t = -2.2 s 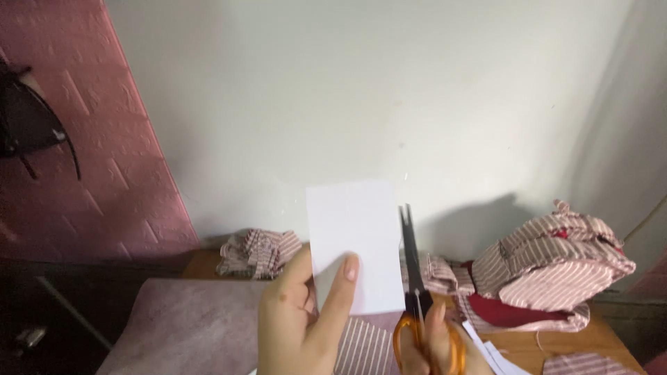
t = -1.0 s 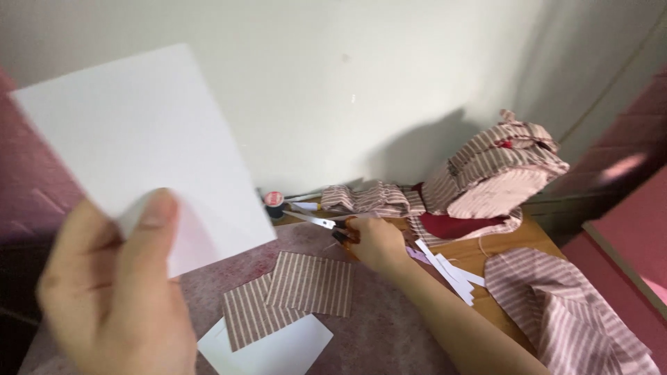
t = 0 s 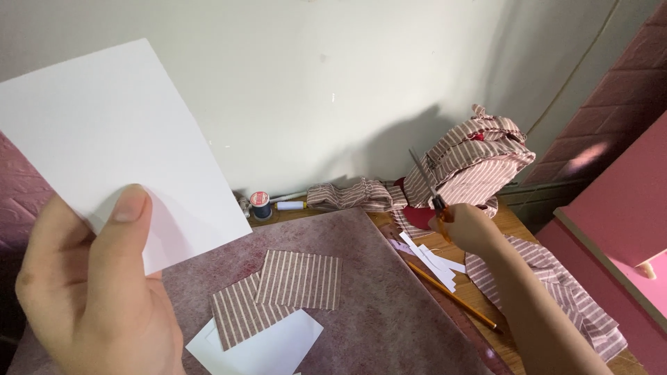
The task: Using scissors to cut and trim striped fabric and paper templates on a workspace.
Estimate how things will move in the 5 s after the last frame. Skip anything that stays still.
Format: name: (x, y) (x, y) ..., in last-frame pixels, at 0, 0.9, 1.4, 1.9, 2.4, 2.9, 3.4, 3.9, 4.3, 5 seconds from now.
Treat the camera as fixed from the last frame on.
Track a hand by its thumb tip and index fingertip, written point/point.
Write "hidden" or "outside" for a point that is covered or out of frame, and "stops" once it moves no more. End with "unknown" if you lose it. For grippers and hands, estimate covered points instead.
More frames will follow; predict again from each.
white rectangular paper card: (123, 158) (148, 157) (193, 161) (203, 165) (263, 176) (360, 190) (305, 182) (355, 210) (363, 212) (363, 232)
orange-handled scissors: (437, 200) (367, 223) (365, 247) (370, 255) stops
striped fabric rectangle: (300, 279) (300, 279) (300, 279) (300, 279) (293, 279) (404, 162) (369, 190) (360, 193) (370, 191) (363, 216)
left hand: (134, 200)/(133, 187) (160, 193)/(170, 213) (194, 193)/(205, 188) (189, 192)/(208, 171) (254, 198)/(263, 227) (330, 187)/(345, 166) (275, 177)/(291, 164) (342, 207)/(352, 199) (362, 209)/(351, 199) (353, 210)/(337, 208)
right hand: (430, 222)/(448, 237) (376, 254)/(400, 265) (369, 274)/(400, 268) (350, 249)/(367, 255) (314, 276)/(325, 263) (401, 180)/(394, 177) (376, 182)/(354, 181) (406, 172)/(363, 170) (381, 208)/(377, 177) (374, 214)/(364, 191)

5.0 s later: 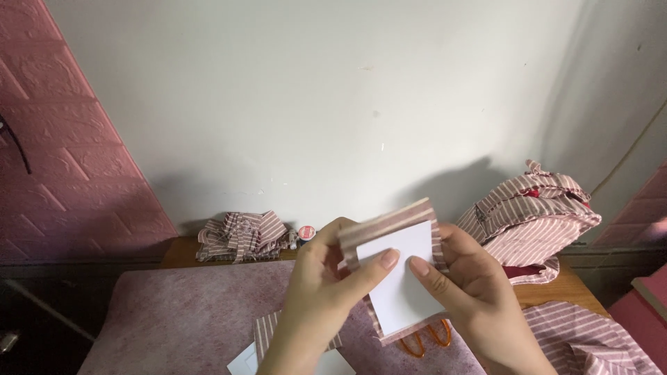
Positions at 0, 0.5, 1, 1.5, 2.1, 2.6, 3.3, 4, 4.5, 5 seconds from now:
white rectangular paper card: (401, 279) (381, 267) (387, 246) (388, 271) (405, 297) (401, 287) (412, 321) (410, 312) (418, 319) (422, 340)
striped fabric rectangle: hidden (380, 266) (404, 227) (392, 250) (370, 302) hidden (453, 306) hidden hidden hidden
left hand: (393, 258)/(379, 253) (355, 247)/(357, 251) (349, 242)/(352, 228) (343, 262)/(335, 243) (358, 295)/(373, 259) (353, 294)/(365, 265) (395, 327)/(400, 311) (389, 287)/(399, 260) (397, 293)/(402, 281) (400, 293)/(414, 284)
right hand: (414, 263)/(405, 240) (392, 301)/(401, 243) (439, 249)/(450, 233) (441, 266)/(448, 243) (446, 286)/(447, 253) (435, 273)/(438, 248) (419, 319)/(414, 296) (447, 286)/(458, 283) (453, 282)/(456, 272) (450, 291)/(452, 278)

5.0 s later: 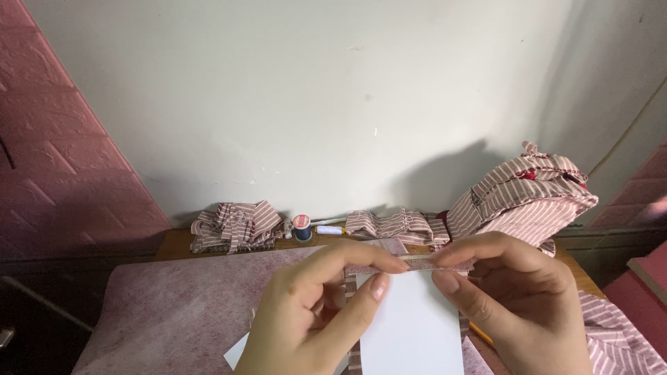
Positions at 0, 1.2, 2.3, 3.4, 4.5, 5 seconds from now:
white rectangular paper card: (410, 331) (397, 324) (415, 283) (416, 277) (403, 250) (445, 236)
striped fabric rectangle: (409, 325) (396, 314) (423, 280) (422, 275) (386, 251) (321, 301)
left hand: (386, 284)/(401, 275) (375, 290)/(375, 280) (350, 270)/(361, 236) (350, 261)/(355, 265) (317, 238)/(339, 222) (291, 259)/(305, 239)
right hand: (440, 280)/(442, 267) (410, 319)/(395, 248) (458, 259)/(456, 238) (461, 255)/(478, 223) (449, 246)/(443, 210) (489, 244)/(494, 219)

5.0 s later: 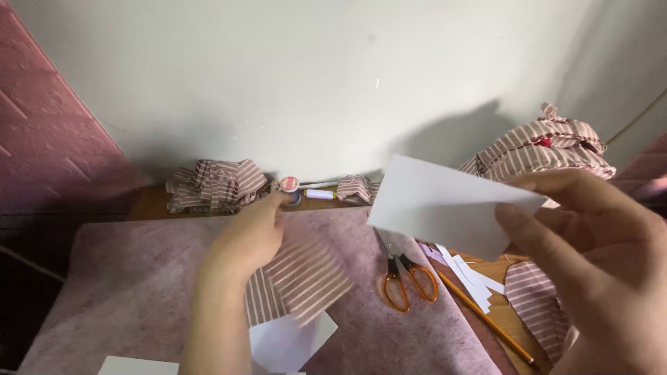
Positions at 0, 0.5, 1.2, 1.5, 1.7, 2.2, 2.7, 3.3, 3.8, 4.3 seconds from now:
white rectangular paper card: (453, 206) (390, 181) (336, 169) (337, 177) (338, 183) (377, 242) (376, 212) (264, 205) (342, 239) (385, 226)
orange-handled scissors: (397, 260) (397, 260) (391, 263) (402, 253) (419, 254) (490, 162) (512, 170) (385, 239) (499, 204) (515, 210)
striped fabric rectangle: (307, 273) (261, 319) stops
left hand: (276, 225)/(293, 203) (363, 203)/(360, 230) (317, 193)/(337, 184) (317, 195)/(336, 189) (305, 198)/(328, 176) (359, 243)/(362, 202) (372, 224)/(374, 235) (258, 207)/(274, 195) (328, 243)/(333, 272) (439, 249)/(448, 226)
right hand: (506, 217)/(514, 189) (416, 244)/(416, 222) (399, 294)/(409, 267) (406, 275)/(415, 261) (435, 274)/(429, 250) (448, 230)/(487, 151) (432, 218)/(474, 157) (380, 292)/(388, 263) (419, 254)/(454, 199) (430, 255)/(458, 206)

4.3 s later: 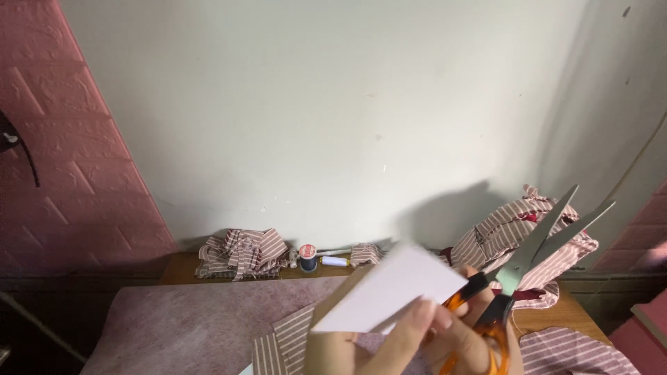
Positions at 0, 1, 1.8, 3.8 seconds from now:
white rectangular paper card: (394, 292) (287, 242) (289, 243) (314, 259)
orange-handled scissors: (505, 279) (389, 322) (388, 323) (387, 311)
left hand: (432, 307)/(440, 290) (324, 275)/(302, 330) (328, 275)/(296, 336) (349, 283)/(323, 332)
right hand: (436, 320)/(457, 275) outside/(403, 342) (364, 374)/(398, 349) (389, 345)/(401, 347)

